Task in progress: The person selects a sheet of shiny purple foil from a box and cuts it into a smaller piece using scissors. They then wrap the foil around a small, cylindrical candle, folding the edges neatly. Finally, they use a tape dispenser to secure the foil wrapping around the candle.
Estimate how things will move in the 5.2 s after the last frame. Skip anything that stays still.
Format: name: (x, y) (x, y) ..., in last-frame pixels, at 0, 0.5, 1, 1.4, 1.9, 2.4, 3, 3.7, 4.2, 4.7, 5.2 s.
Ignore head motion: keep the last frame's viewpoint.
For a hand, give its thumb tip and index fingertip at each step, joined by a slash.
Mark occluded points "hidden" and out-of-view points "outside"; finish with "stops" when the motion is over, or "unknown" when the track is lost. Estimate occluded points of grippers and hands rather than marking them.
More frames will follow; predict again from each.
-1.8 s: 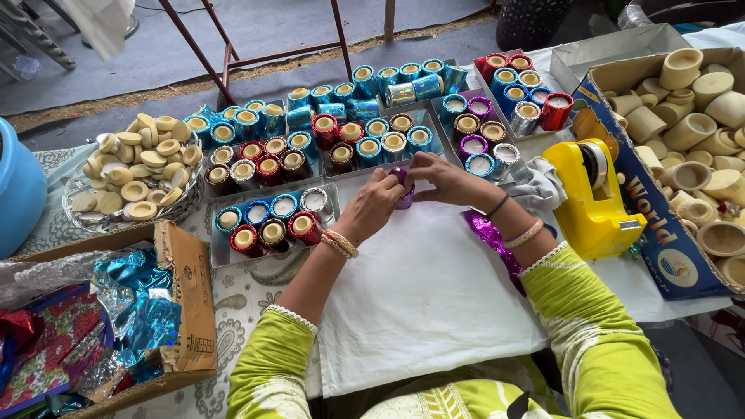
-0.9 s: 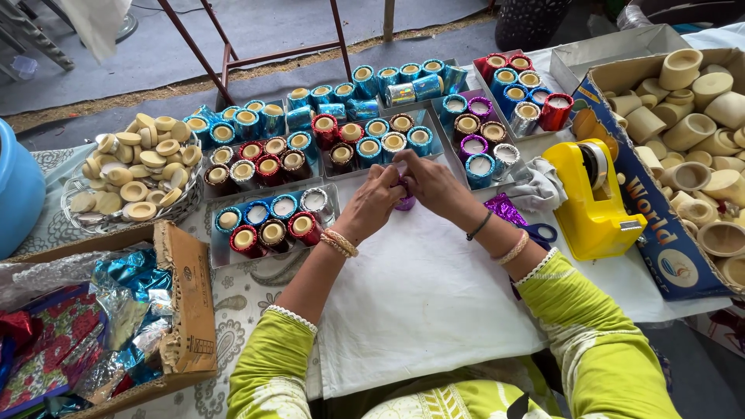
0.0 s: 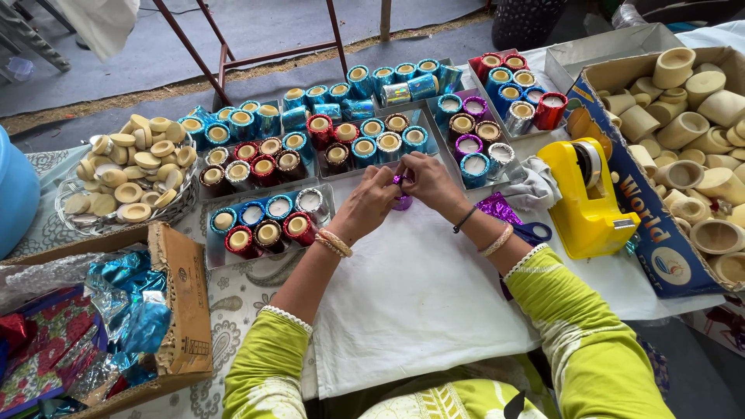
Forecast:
left hand: (396, 200)/(397, 195) (384, 174)/(384, 175) (389, 181)/(386, 176) (394, 182)/(385, 177) (391, 178)/(387, 175) (394, 183)/(391, 175) (397, 196)/(398, 185) (398, 209)/(400, 188) (399, 206)/(398, 192) (400, 190)/(396, 179) (398, 183)/(393, 177)
right hand: (400, 182)/(402, 173) (400, 182)/(399, 173) (398, 181)/(399, 173) (400, 174)/(396, 174) (403, 178)/(404, 176) (403, 181)/(402, 172) (414, 203)/(405, 189) (416, 208)/(406, 185) (415, 205)/(409, 192) (413, 184)/(412, 173) (405, 183)/(404, 178)

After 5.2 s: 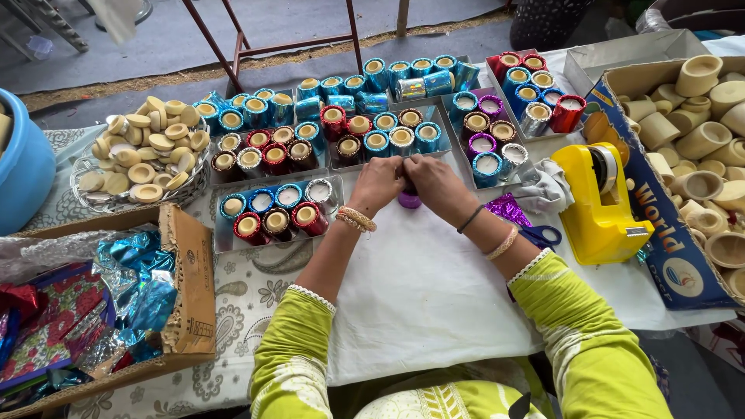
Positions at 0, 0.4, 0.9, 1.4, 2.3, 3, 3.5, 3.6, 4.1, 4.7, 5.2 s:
left hand: (404, 177)/(400, 171) (408, 182)/(399, 174) (407, 183)/(397, 174) (412, 204)/(413, 193) (406, 200)/(410, 185) (406, 204)/(409, 183) (408, 197)/(413, 188) (408, 197)/(414, 189) (406, 200)/(410, 183) (406, 200)/(410, 176) (410, 200)/(408, 174)
right hand: (412, 178)/(411, 172) (411, 182)/(414, 176) (414, 179)/(414, 170) (422, 203)/(414, 189) (423, 199)/(417, 181) (425, 201)/(411, 178) (424, 198)/(418, 187) (423, 198)/(417, 188) (426, 198)/(418, 186) (426, 197)/(415, 175) (425, 193)/(413, 170)

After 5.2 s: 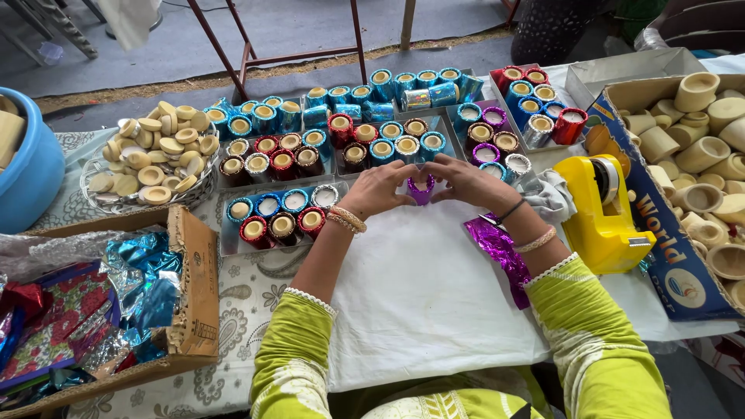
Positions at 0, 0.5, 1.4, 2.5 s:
left hand: (415, 205)/(414, 179) (415, 193)/(410, 171) (413, 173)/(409, 178) (416, 165)/(412, 158)
right hand: (430, 198)/(418, 175) (430, 194)/(423, 180) (426, 165)/(421, 163) (444, 159)/(439, 167)

